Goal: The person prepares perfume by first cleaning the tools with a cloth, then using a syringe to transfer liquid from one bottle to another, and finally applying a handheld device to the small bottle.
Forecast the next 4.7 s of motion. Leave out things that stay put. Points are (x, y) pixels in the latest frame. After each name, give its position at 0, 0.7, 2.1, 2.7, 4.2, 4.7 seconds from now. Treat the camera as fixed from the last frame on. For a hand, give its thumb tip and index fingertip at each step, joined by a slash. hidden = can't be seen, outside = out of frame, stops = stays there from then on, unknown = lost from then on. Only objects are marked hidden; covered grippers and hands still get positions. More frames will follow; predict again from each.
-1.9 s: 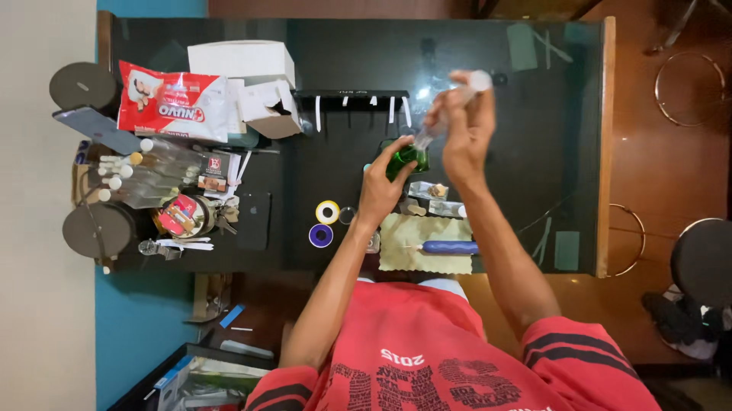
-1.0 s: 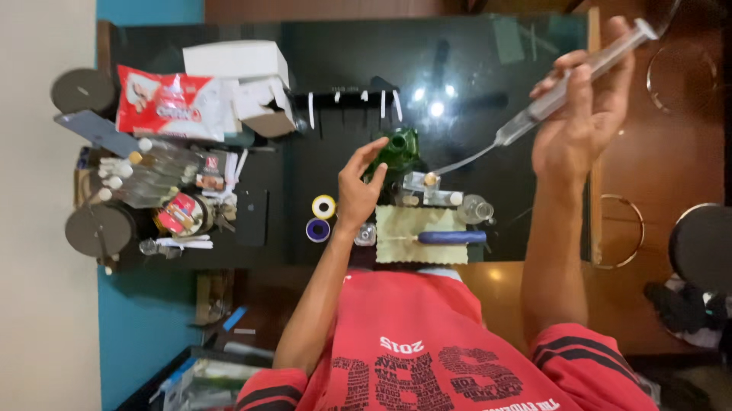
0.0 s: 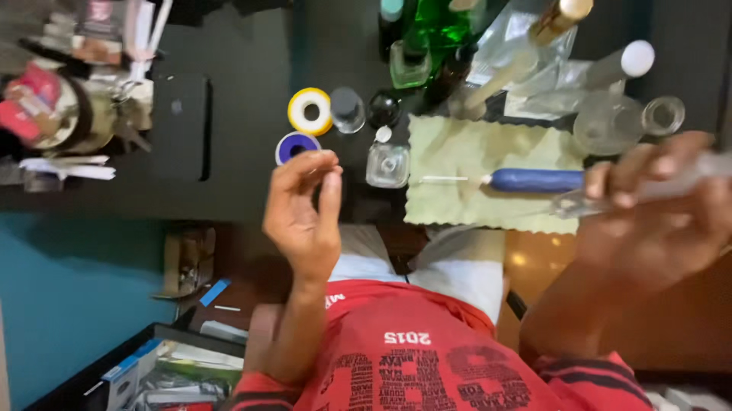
clear plastic syringe with thin tube: (652, 186) (537, 201) (602, 172) (398, 162) (404, 152) (403, 155)
plastic graduated cylinder with hexagonal base: (492, 85) (492, 85) (387, 263) (385, 266) (394, 258) (392, 264)
left hand: (331, 174)/(322, 159) (437, 95)/(416, 59) (393, 245)/(407, 229) (388, 232)/(400, 228) (400, 222)/(410, 224) (397, 223)/(410, 226)
right hand: (708, 182)/(662, 179) (549, 192)/(539, 168) (663, 142)/(645, 157) (404, 136)/(391, 114) (405, 111)/(392, 102) (409, 109)/(393, 102)

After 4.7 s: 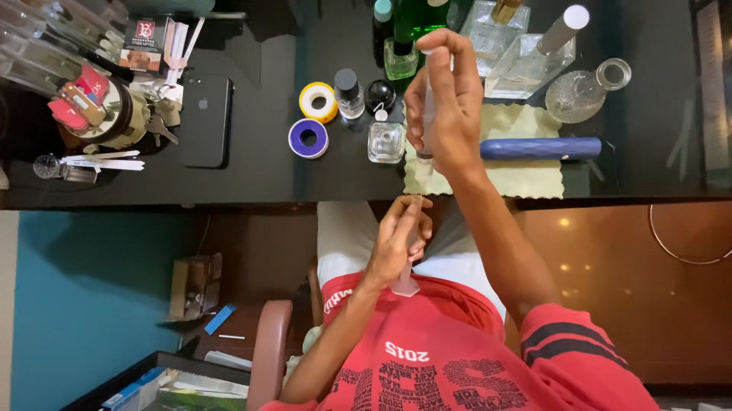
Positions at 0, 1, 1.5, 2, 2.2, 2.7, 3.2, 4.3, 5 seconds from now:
clear plastic syringe with thin tube: (429, 108) (432, 106) (432, 105) (436, 102) (442, 97) (443, 81) (443, 78) (429, 91) (438, 84)
plastic graduated cylinder with hexagonal base: (411, 245) (411, 241) (411, 242) (409, 241) (409, 239) (410, 232) (412, 228) stops
left hand: (416, 203)/(428, 208) (409, 203)/(431, 203) (409, 204)/(425, 202) (415, 203)/(425, 204) (408, 202)/(432, 197) (415, 195)/(420, 191) (414, 189)/(424, 188) (408, 188)/(428, 185) (406, 185)/(429, 185)
right hand: (438, 53)/(420, 53) (444, 47)/(421, 46) (444, 43)/(425, 45) (449, 41)/(429, 44) (465, 37)/(439, 37) (456, 22)/(443, 44) (455, 23)/(436, 38) (444, 29)/(420, 33) (448, 24)/(426, 42)

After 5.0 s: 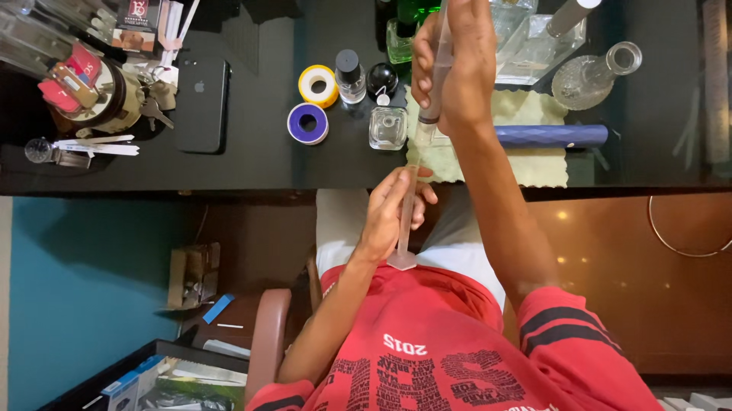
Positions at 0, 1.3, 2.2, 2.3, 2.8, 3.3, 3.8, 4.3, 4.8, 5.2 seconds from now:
clear plastic syringe with thin tube: (440, 66) (437, 57) (440, 52) (438, 56) (442, 57) (445, 52) (446, 49) (444, 48) stops
left hand: (405, 174)/(429, 175) (410, 172)/(422, 167) (406, 172)/(425, 161) (405, 175)/(415, 165) (404, 176)/(420, 171) (401, 171)/(422, 167) (402, 166)/(427, 161) stops
right hand: (453, 1)/(429, 22) outside outside outside (463, 1)/(431, 57) outside/(435, 44) outside/(437, 48) outside/(433, 50) outside outside/(428, 47)

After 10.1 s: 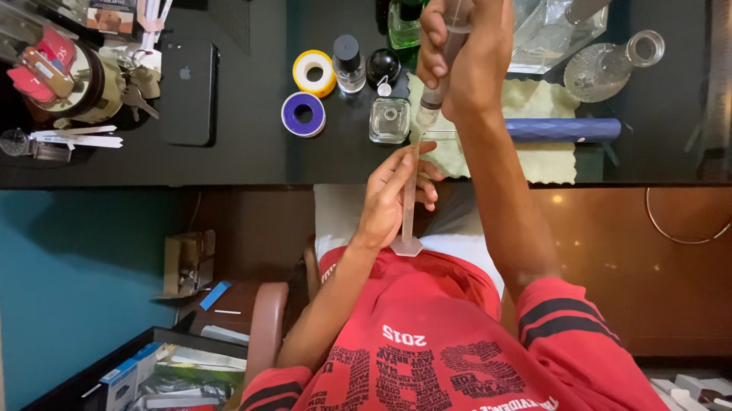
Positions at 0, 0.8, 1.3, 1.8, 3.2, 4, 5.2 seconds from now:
clear plastic syringe with thin tube: (454, 40) (498, 20) outside hidden (453, 90) stops
plastic graduated cylinder with hexagonal base: (409, 198) (406, 202) (409, 203) (414, 201) (427, 174) (468, 146) (454, 158)
left hand: (410, 157)/(433, 146) (416, 160)/(435, 151) (419, 161)/(439, 155) (427, 164)/(447, 163) (442, 163)/(423, 123) (411, 143)/(362, 93) (410, 143)/(362, 91)
right hand: outside/(443, 35) outside outside unknown

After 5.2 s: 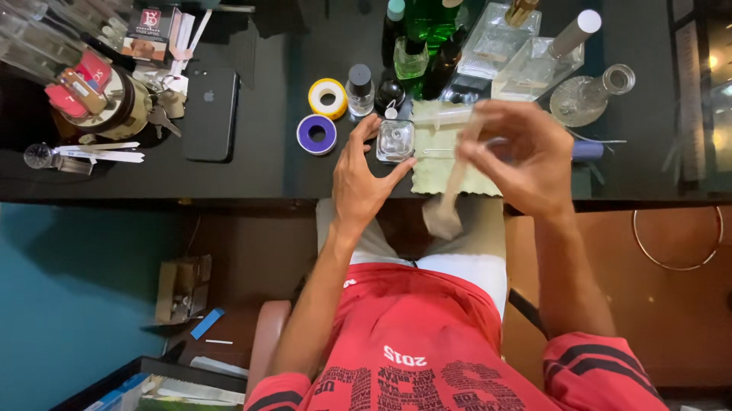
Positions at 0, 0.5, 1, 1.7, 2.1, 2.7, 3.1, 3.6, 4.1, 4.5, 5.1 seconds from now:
plastic graduated cylinder with hexagonal base: (457, 171) (457, 175) (457, 158) (468, 161) (465, 166) (451, 196) (520, 136) (508, 142) (457, 186) (472, 166) (412, 247)
right hand: (466, 140)/(485, 96) (457, 146)/(472, 105) (466, 135)/(486, 88) (479, 119)/(498, 81) (474, 134)/(491, 91) (448, 180)/(457, 154) (539, 170)/(529, 124) (524, 114)/(538, 90) (492, 150)/(514, 124) (490, 170)/(492, 149) (428, 198)/(440, 171)

